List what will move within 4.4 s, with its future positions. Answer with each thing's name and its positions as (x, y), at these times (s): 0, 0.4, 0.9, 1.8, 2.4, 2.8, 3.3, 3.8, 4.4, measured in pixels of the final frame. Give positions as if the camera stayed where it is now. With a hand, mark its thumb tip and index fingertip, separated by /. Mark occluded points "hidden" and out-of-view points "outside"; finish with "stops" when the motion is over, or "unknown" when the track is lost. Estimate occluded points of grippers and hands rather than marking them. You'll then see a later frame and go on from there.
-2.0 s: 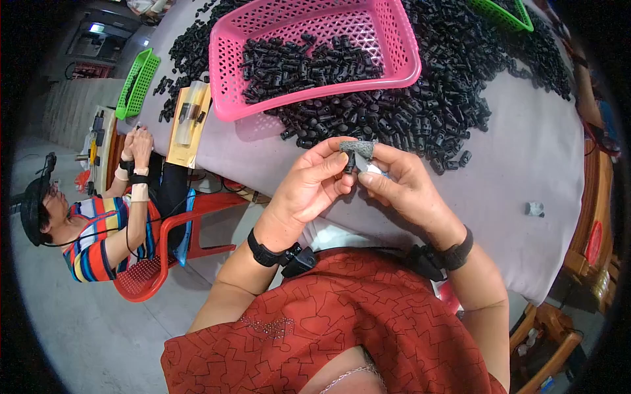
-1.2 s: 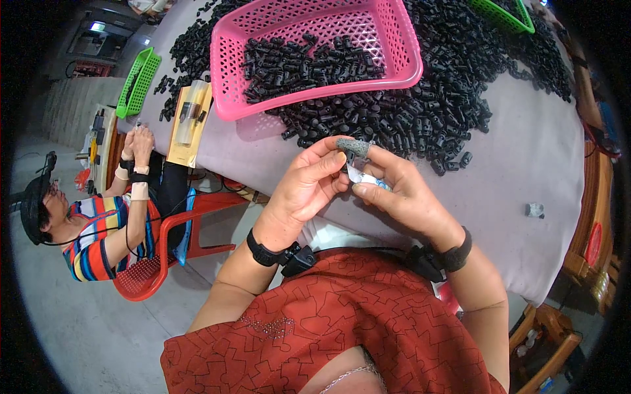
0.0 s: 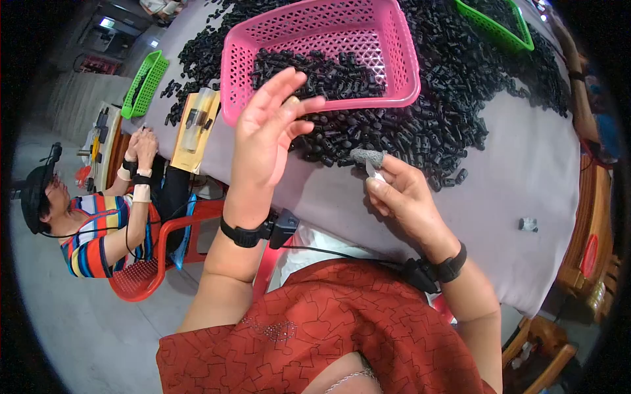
small trimming knife with white and blue wrapped handle: (377, 176) (375, 179) (375, 180) (366, 192) (368, 191) (365, 194) (372, 185) (374, 181) (373, 178)
small black plastic part: hidden (321, 156) (328, 167) (350, 170) (349, 176) (350, 175) (352, 182) (344, 168) (344, 168)
left hand: (290, 101)/(294, 76) (321, 162)/(324, 147) (328, 172)/(328, 161) (338, 168)/(349, 166) (338, 170)/(351, 170) (338, 170)/(354, 172) (339, 176)/(352, 179) (333, 169)/(348, 161) (337, 173)/(348, 160)
right hand: (367, 182)/(356, 166) (365, 184)/(365, 184) (364, 186)/(362, 184) (358, 202)/(349, 159) (359, 199)/(350, 175) (358, 202)/(349, 178) (362, 192)/(355, 189) (365, 187)/(353, 164) (367, 185)/(356, 164)

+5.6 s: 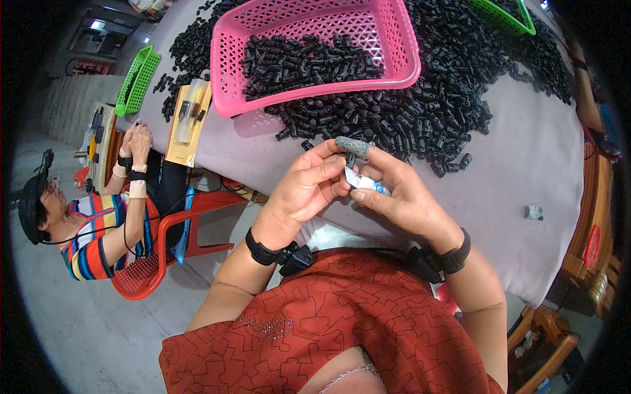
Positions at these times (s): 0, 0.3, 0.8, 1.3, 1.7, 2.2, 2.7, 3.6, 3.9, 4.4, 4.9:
small trimming knife with white and blue wrapped handle: (362, 181) (363, 182) (363, 180) (367, 175) (368, 175) (368, 175) (377, 165) (375, 167) (373, 162) (369, 163) (361, 162)
small black plastic part: (350, 161) (350, 161) (350, 159) (351, 164) (356, 164) (354, 164) (334, 134) hidden hidden hidden hidden
left hand: (336, 160)/(350, 145) (334, 161)/(348, 145) (339, 159)/(349, 143) (341, 159)/(349, 144) (346, 160)/(351, 142) (344, 162)/(357, 142) (322, 133)/(334, 118) (316, 109)/(329, 90) (339, 155)/(343, 140) (346, 167)/(345, 154) (342, 166)/(337, 146)
right hand: (355, 194)/(345, 153) (357, 194)/(344, 157) (358, 192)/(344, 154) (360, 187)/(347, 150) (362, 186)/(347, 149) (363, 182)/(347, 154) (367, 173)/(356, 151) (365, 174)/(356, 159) (365, 172)/(358, 160) (363, 174)/(355, 163) (357, 174)/(351, 159)

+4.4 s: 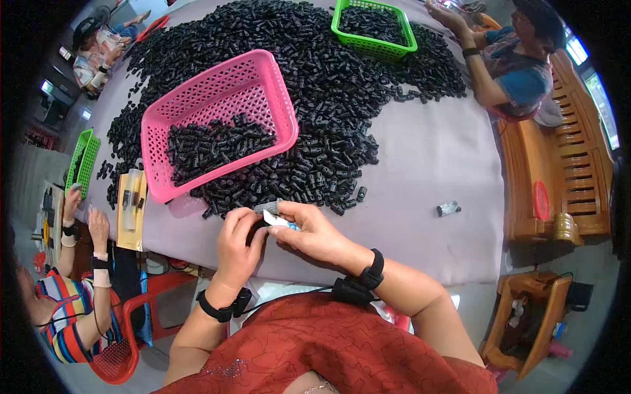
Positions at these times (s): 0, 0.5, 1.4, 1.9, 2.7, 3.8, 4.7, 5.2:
small trimming knife with white and blue wrapped handle: (277, 221) (271, 222) (283, 216) (284, 219) (276, 217) (279, 204) (299, 213) (296, 216)
small black plastic part: hidden hidden hidden hidden hidden (268, 195) (285, 203) (278, 208)
left hand: (262, 229)/(259, 218) (261, 228)/(252, 213) (259, 218)/(254, 205) (226, 210)/(225, 199) (222, 212)/(220, 197) (257, 195)/(264, 179) (273, 200)/(283, 188) (270, 210)/(278, 189)
right hand: (274, 231)/(267, 224) (270, 233)/(263, 221) (275, 227)/(270, 218) (278, 228)/(273, 219) (271, 229)/(265, 225) (277, 216)/(256, 186) (294, 219)/(278, 198) (292, 224)/(281, 209)

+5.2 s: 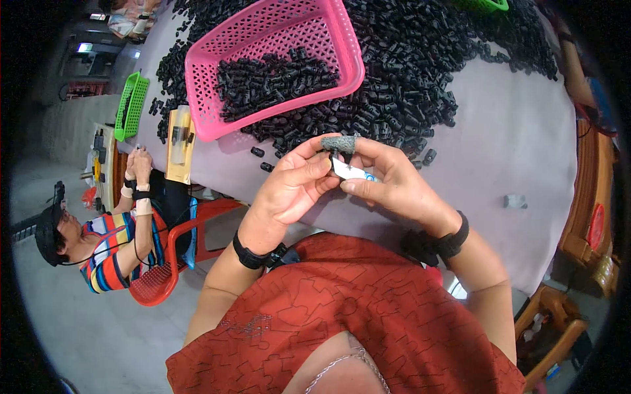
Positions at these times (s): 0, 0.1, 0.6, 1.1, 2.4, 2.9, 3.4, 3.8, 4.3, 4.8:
small trimming knife with white and blue wrapped handle: (351, 172) (349, 175) (347, 181) (348, 184) (352, 181) (351, 188) stops
small black plastic part: (333, 158) (331, 158) (325, 166) (325, 166) (328, 177) (326, 176) (326, 178) (327, 177) (327, 173) (327, 171)
left hand: (323, 159)/(336, 136) (321, 160)/(334, 139) (316, 164)/(325, 143) (317, 165)/(330, 139) (320, 176)/(333, 144) (319, 177)/(333, 143) (320, 180)/(334, 144) (322, 180)/(334, 146) (322, 173)/(335, 143) (319, 169)/(339, 143)
right hand: (344, 181)/(335, 160) (344, 185)/(333, 161) (341, 193)/(322, 163) (344, 195)/(323, 169) (345, 192)/(327, 172) (347, 199)/(337, 183) (345, 202)/(338, 187) (346, 201)/(329, 184) (345, 199)/(329, 180) (344, 197)/(334, 181)

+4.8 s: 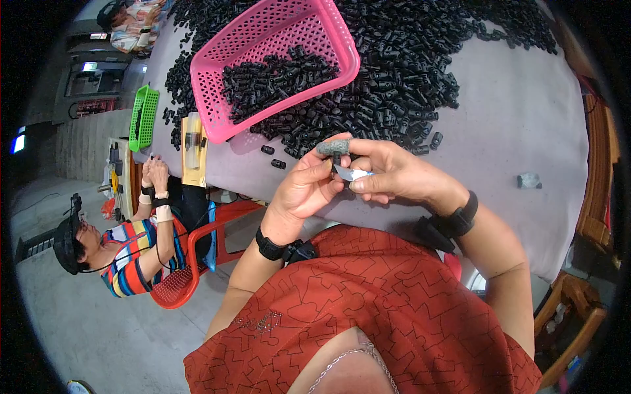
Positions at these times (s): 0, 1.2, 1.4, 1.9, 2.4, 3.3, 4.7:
small trimming knife with white and blue wrapped handle: (355, 174) (361, 159) (360, 159) (360, 158) (358, 165) (355, 171) (358, 171)
small black plastic part: (278, 164) (278, 164) (278, 164) (292, 162) (335, 155) (338, 158) (337, 166)
left hand: (327, 160)/(345, 134) (259, 148)/(259, 135) (274, 160)/(271, 151) (295, 167)/(293, 157) (324, 148)/(334, 128) (326, 157)/(338, 136) (328, 163)/(343, 138)
right hand: (352, 186)/(341, 171) (356, 169)/(336, 150) (355, 170)/(335, 151) (354, 168)/(348, 161) (352, 174)/(332, 146) (351, 178)/(336, 163) (353, 175)/(335, 165)

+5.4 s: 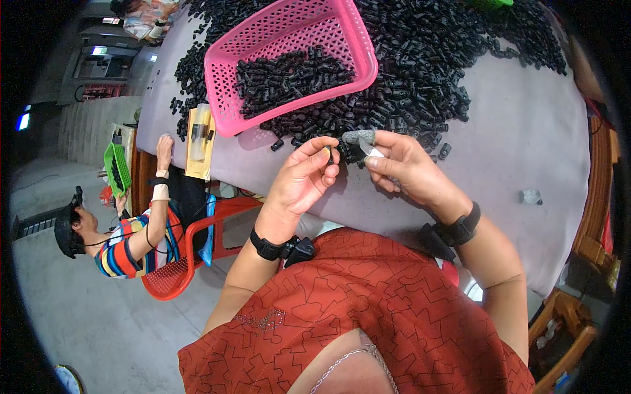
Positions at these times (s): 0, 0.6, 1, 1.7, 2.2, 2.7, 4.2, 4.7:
small trimming knife with white and blue wrapped handle: (373, 154) (365, 172) (365, 173) (365, 175) (365, 175) (366, 174) (365, 178) (372, 157)
small black plastic part: (329, 155) (345, 160) (348, 162) (347, 163) (347, 164) (348, 164) (344, 166) (323, 135)
left hand: (319, 153)/(334, 140) (334, 155)/(347, 134) (338, 157)/(352, 137) (337, 157)/(350, 138) (337, 158)/(350, 138) (338, 157)/(350, 139) (335, 161)/(353, 138) (310, 134)/(324, 115)
right hand: (366, 158)/(357, 151) (361, 179)/(342, 150) (361, 178)/(342, 156) (361, 181)/(346, 165) (362, 182)/(343, 161) (361, 180)/(341, 159) (361, 188)/(348, 169) (365, 165)/(347, 150)

